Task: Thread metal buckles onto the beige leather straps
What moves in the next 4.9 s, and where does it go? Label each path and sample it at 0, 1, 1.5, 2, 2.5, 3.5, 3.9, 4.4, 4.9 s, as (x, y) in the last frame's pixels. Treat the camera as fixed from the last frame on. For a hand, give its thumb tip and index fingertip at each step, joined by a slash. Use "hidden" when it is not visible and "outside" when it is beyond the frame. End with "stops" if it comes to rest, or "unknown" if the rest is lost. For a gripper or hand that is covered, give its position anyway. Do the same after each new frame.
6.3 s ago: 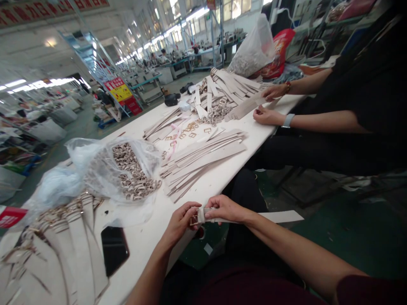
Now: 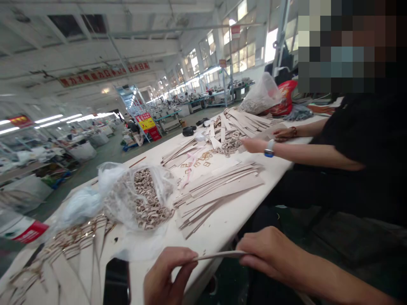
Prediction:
beige leather strap: (237, 254) (223, 266) (227, 274) (229, 262) (208, 233) (212, 236) (214, 236) (216, 237) (215, 233)
small beige leather loop: hidden hidden hidden (149, 216) (185, 236) (199, 229) (201, 230) (203, 233) (203, 225)
left hand: (199, 262)/(200, 257) (212, 257)/(212, 257) (151, 217)/(153, 213) (154, 214)/(152, 209) (184, 226)/(187, 217) (197, 229)/(198, 218) (201, 234)/(201, 220) (198, 230)/(198, 222) (198, 229)/(196, 223)
right hand: (238, 259)/(236, 261) (221, 270)/(223, 279) (222, 270)/(230, 290) (222, 258)/(229, 274) (199, 232)/(196, 233) (206, 235)/(202, 234) (210, 234)/(205, 232) (210, 233)/(207, 232) (211, 236)/(208, 213)

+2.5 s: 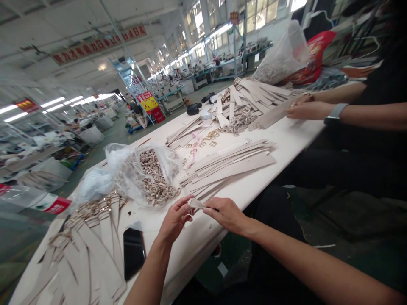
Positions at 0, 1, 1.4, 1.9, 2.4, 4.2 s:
beige leather strap: (213, 211) (218, 214) (219, 214) (221, 215) (221, 211) (220, 186)
small beige leather loop: (190, 213) (204, 207) (206, 208) (209, 211) (208, 203) (226, 187)
left hand: (189, 205)/(192, 196) (203, 208)/(203, 197) (206, 212)/(206, 199) (204, 209)/(204, 201) (203, 207)/(201, 201) (189, 146)/(189, 146)
right hand: (205, 210)/(202, 211) (211, 213)/(208, 212) (216, 212)/(211, 210) (216, 211)/(212, 210) (216, 214)/(213, 192) (223, 190)/(219, 189)

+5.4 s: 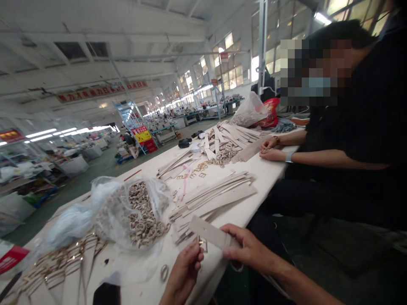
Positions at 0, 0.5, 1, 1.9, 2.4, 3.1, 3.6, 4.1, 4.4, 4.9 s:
beige leather strap: (238, 249) (252, 255) (249, 266) hidden hidden (251, 304) (202, 268) (187, 289) (194, 280) (206, 252)
small beige leather loop: (227, 242) (243, 250) (231, 254) hidden hidden hidden hidden hidden hidden hidden
small beige leather loop: (164, 273) (164, 273) (164, 273) (164, 273) (164, 273) (164, 273) (164, 273) (162, 264) (161, 259) (188, 273)
gold metal buckle: (202, 244) (206, 241) (210, 251) hidden hidden (208, 286) (173, 277) (172, 291) (173, 289) (168, 289)
left hand: (202, 246)/(201, 243) (205, 245)/(204, 240) (217, 247)/(219, 241) unknown
right hand: (224, 254)/(217, 240) (240, 266)/(230, 248) (218, 239)/(224, 250) unknown

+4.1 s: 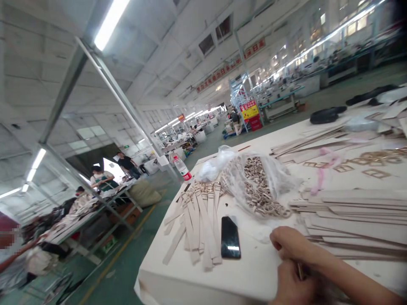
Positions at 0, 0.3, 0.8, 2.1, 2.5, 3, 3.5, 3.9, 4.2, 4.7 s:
beige leather strap: (324, 288) (347, 294) (391, 288) outside outside outside outside outside outside hidden
small beige leather loop: (287, 238) (286, 233) (332, 277) (334, 276) (337, 285) (339, 291) (350, 286) (363, 296) (364, 298) outside
gold metal buckle: (299, 270) (303, 270) (298, 265) (307, 264) (310, 273) (315, 279) (322, 277) (329, 277) (329, 278) (355, 291)
left hand: (330, 284)/(323, 276) (326, 281)/(314, 274) (316, 270)/(304, 258) (336, 279)/(325, 271) (332, 287)/(325, 276) (345, 297)/(333, 284) (344, 288)/(338, 277) (346, 280)/(344, 279) (356, 291)/(344, 281) outside/(372, 295)
right hand: (288, 252)/(279, 252) (295, 239)/(289, 238) (337, 275)/(326, 266) (349, 281)/(330, 267) (345, 284)/(331, 269) (342, 281)/(322, 262) (345, 292)/(325, 268) outside/(329, 258) outside/(332, 265) outside

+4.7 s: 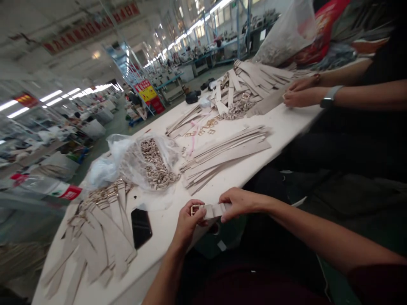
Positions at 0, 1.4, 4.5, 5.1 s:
beige leather strap: (254, 208) (287, 247) hidden hidden
small beige leather loop: (210, 212) (220, 234) hidden hidden
gold metal buckle: (195, 210) (212, 234) hidden hidden
beige leather strap: hidden hidden (224, 151) (230, 164)
left hand: (205, 209)/(202, 206) (226, 240)/(225, 224) (196, 164)/(194, 160) (180, 182)/(185, 175)
right hand: (222, 222)/(220, 214) (222, 233)/(228, 236) unknown

